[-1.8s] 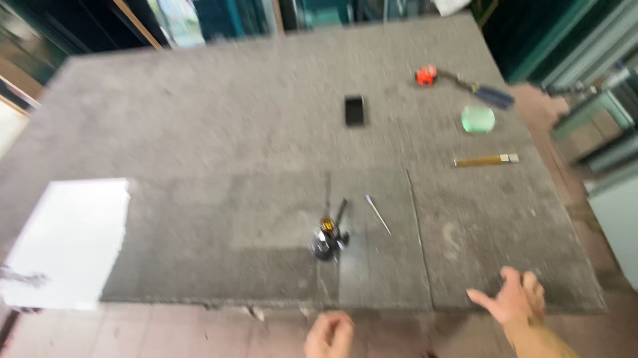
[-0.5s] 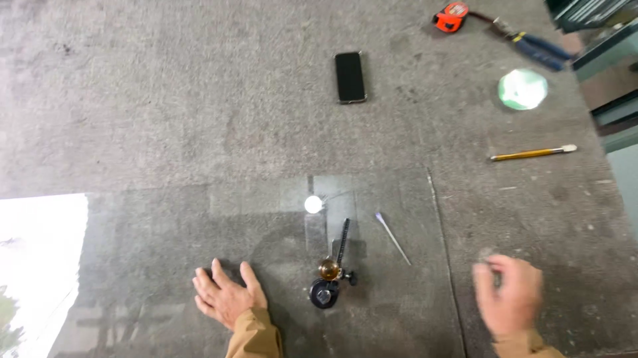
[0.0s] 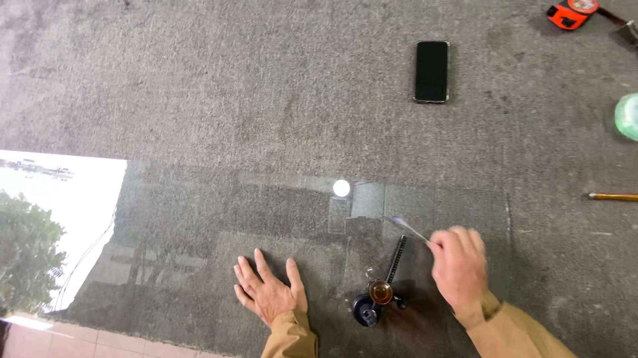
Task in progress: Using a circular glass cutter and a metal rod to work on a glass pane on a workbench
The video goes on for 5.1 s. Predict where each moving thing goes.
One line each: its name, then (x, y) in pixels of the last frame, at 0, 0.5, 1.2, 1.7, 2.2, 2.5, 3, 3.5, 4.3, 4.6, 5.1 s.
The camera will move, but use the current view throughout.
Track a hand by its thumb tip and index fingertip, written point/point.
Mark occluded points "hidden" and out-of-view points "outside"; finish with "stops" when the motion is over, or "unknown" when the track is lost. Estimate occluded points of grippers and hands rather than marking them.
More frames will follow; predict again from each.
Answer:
black circular glass cutter with amber knob: (381, 292) (381, 292) (399, 310) (497, 242) (500, 235) (508, 230) (504, 216) (495, 199) (513, 215) (513, 233) (505, 212)
thin metal rod with purple tip: (416, 233) (345, 208) stops
left hand: (291, 262)/(256, 251) (295, 264)/(256, 250) (389, 316)/(390, 288) (471, 250)/(482, 220) (475, 247)/(471, 210) (484, 243)/(475, 203) (490, 232)/(470, 203) (484, 223)/(467, 199) (485, 223)/(469, 200) (484, 222)/(470, 199) (487, 221)/(474, 196)
right hand: (427, 243)/(433, 247) (403, 230)/(385, 222) (443, 316)/(455, 312) (548, 250)/(546, 249) (556, 238)/(557, 239) (568, 237)/(567, 235) (556, 189)/(556, 183) (495, 150)/(495, 139) (554, 182)/(561, 179) (567, 233)/(567, 231) (509, 212)/(511, 200)

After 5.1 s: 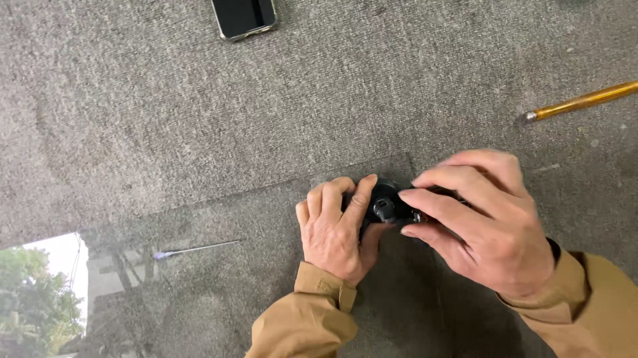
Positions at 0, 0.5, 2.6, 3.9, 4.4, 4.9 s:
black circular glass cutter with amber knob: (411, 206) (383, 204) hidden (529, 257) (447, 275) (392, 288)
thin metal rod with purple tip: (197, 249) (197, 249) outside hidden outside (436, 210)
left hand: (390, 223)/(371, 177) (387, 220)/(369, 175) outside outside (522, 253)/(469, 229) (355, 305)/(365, 300)
right hand: (407, 226)/(412, 196) (366, 213)/(397, 207) outside unknown

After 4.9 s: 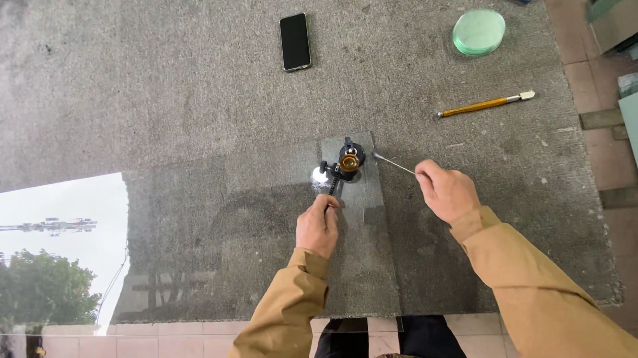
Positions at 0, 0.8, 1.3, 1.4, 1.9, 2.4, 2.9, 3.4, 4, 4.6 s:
black circular glass cutter with amber knob: (345, 167) (331, 155) (330, 163) (325, 158) (330, 163) (332, 159) (332, 159) (311, 167) (351, 144) (398, 135)
thin metal rod with purple tip: (396, 165) (350, 177) (382, 147) (361, 141) (389, 173) (431, 92) (275, 199) (268, 189) stops
left hand: (331, 210)/(338, 206) (291, 167)/(290, 165) (291, 179)/(290, 178) (290, 180)/(289, 179) (288, 180)/(288, 179) (274, 205)/(255, 201) (243, 217)/(227, 211) (215, 200)/(189, 205) (220, 199)/(189, 205) (219, 197)/(188, 203)
right hand: (422, 179)/(420, 175) (358, 190)/(360, 188) (404, 151)/(401, 148) (385, 140)/(385, 140) (417, 182)/(418, 182) (458, 111)/(457, 116) (294, 216)/(296, 217) (312, 168)/(313, 162) (326, 143)/(337, 132) (397, 127)/(405, 108)

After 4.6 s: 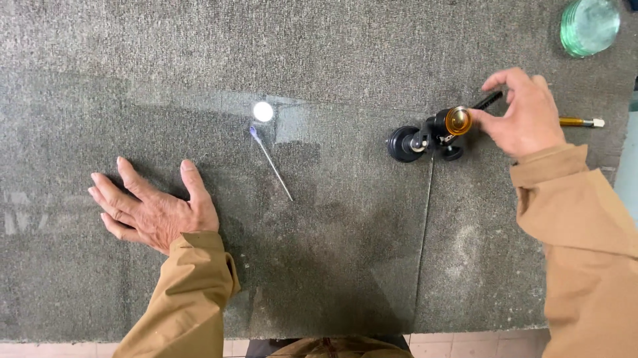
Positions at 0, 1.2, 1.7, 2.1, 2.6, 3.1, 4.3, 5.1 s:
black circular glass cutter with amber knob: (452, 124) (397, 152) (396, 138) (396, 132) (396, 127) (403, 127) (410, 115) (424, 107)
right hand: (465, 117)/(482, 95) (375, 151)/(352, 182) (376, 133)/(343, 157) (381, 123)/(343, 142) (374, 116)/(336, 139) (381, 114)/(398, 88) (392, 103)/(420, 65) (410, 90)/(447, 57)

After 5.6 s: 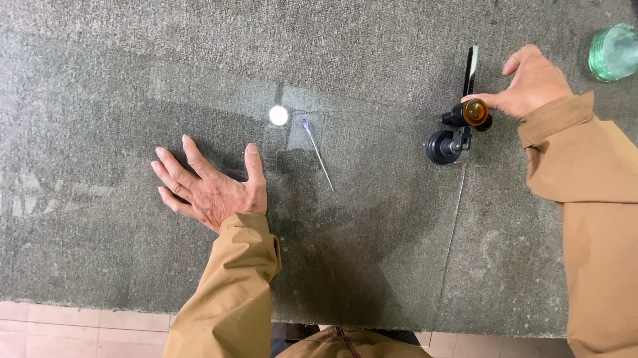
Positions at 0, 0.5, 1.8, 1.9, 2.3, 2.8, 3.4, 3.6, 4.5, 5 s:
black circular glass cutter with amber knob: (471, 113) (476, 116) (458, 116) (454, 115) (463, 116) (409, 122) (209, 165) (222, 163) (228, 160) (229, 160)
yellow pen-style glass cutter: (595, 138) (595, 138) (595, 138) (595, 138) (595, 138) (595, 138) (490, 182) (475, 178) (487, 184) (472, 174)
left hand: (253, 147)/(185, 138) (253, 147)/(186, 138) (434, 165)/(431, 135) (439, 166)/(431, 134) (453, 165)/(444, 137) (424, 159)/(407, 141) (242, 184)/(216, 181) (254, 178)/(230, 179) (258, 176)/(234, 175) (261, 175)/(233, 174)
right hand: (466, 98)/(510, 75) (486, 104)/(520, 85) (447, 141)/(444, 137) (443, 139)/(443, 139) (441, 144)/(443, 154) (581, 150)/(598, 125) (486, 193)/(491, 183) (470, 189)/(475, 181) (492, 194)/(495, 189) (483, 183)/(484, 180)

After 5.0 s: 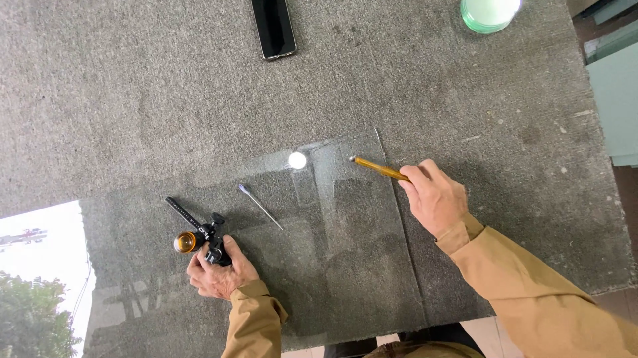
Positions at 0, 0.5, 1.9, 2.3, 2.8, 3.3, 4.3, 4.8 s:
black circular glass cutter with amber knob: (199, 238) (316, 230) (397, 218) (401, 221) (400, 223) (397, 209) (383, 196) (406, 225)
yellow pen-style glass cutter: (392, 173) (480, 139) stops
left hand: (228, 239)/(208, 246) (332, 251)/(320, 242) (377, 240)/(358, 205) (373, 237)/(359, 204) (368, 226)/(359, 202) (372, 222)/(359, 200) (369, 220)/(355, 199) (371, 234)/(355, 201)
right hand: (403, 177)/(406, 173) (474, 163)/(480, 156) (444, 199)/(450, 198) (450, 200)/(452, 196) (452, 201)/(454, 200) (441, 171)/(442, 167) (397, 139)/(393, 133) (453, 222)/(453, 228)

